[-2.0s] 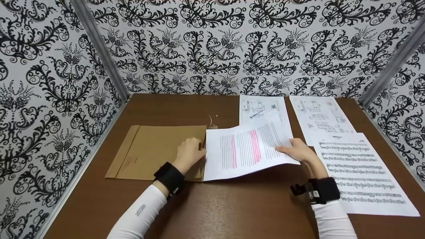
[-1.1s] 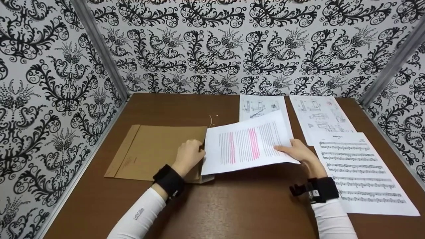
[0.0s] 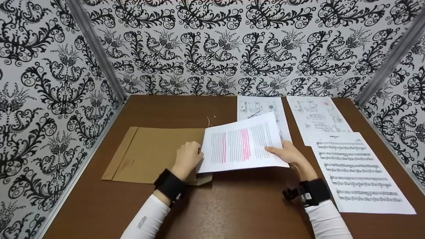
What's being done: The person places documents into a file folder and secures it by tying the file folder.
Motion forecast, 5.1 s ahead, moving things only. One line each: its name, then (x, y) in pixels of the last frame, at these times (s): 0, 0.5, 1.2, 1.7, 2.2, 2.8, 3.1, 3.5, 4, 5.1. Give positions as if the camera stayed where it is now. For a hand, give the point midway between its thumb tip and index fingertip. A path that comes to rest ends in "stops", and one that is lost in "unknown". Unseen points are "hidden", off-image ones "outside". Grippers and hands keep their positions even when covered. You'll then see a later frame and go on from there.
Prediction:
text document with pink highlights: (240, 145) (234, 145) (227, 147) (222, 147) (220, 148) (216, 151) stops
right hand: (267, 148) (261, 148) (253, 149) (245, 150) (244, 152) (237, 154) (234, 153) (234, 153) (231, 154) (230, 151)

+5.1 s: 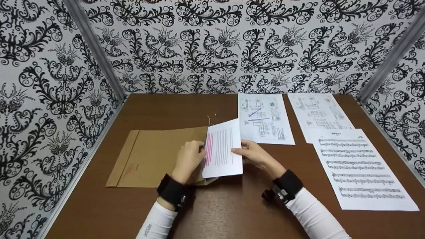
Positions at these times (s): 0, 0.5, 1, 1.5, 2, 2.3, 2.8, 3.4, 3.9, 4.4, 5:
text document with pink highlights: (214, 149) (215, 149) (214, 147) (214, 147) (213, 147) (213, 150) (215, 155) (216, 158) (217, 160) (216, 157) (217, 152)
left hand: (204, 149) (204, 150) (204, 149) (203, 149) (203, 148) (203, 150) (205, 158) (206, 159) (206, 158) (206, 159) (205, 154)
right hand: (232, 150) (236, 151) (232, 150) (230, 150) (229, 151) (228, 151) (228, 155) (228, 159) (229, 164) (227, 164) (229, 160)

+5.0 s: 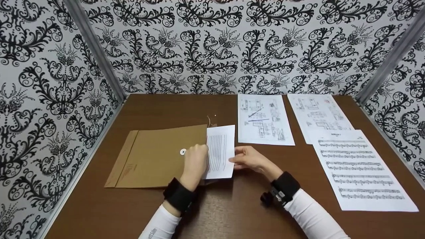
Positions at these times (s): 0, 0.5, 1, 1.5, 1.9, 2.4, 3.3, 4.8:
text document with pink highlights: (216, 153) (220, 151) (220, 151) (220, 150) (219, 151) (220, 156) (217, 152) (210, 142)
right hand: (229, 161) (234, 157) (230, 157) (228, 153) (227, 153) (227, 159) (218, 159) (209, 157)

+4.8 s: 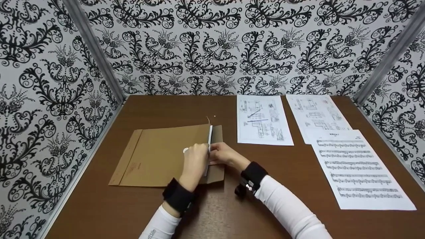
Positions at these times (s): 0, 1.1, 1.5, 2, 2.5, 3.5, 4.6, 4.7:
left hand: (207, 153) (205, 152) (205, 150) (204, 150) (204, 152) (219, 148) (236, 149) (237, 150)
right hand: (208, 157) (204, 157) (202, 157) (204, 152) (214, 149) (243, 140) (274, 144) (275, 145)

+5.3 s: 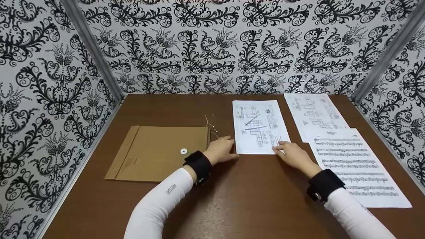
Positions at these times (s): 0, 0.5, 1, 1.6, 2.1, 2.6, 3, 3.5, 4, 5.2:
technical drawing with blue lines: (260, 126) (260, 132) (260, 137) (259, 139) (261, 139) (260, 140) (260, 140) (261, 138) (262, 136) (264, 132)
right hand: (275, 152) (276, 161) (276, 167) (278, 164) (286, 147) (291, 139) (288, 142) (280, 145) (281, 143) (286, 142)

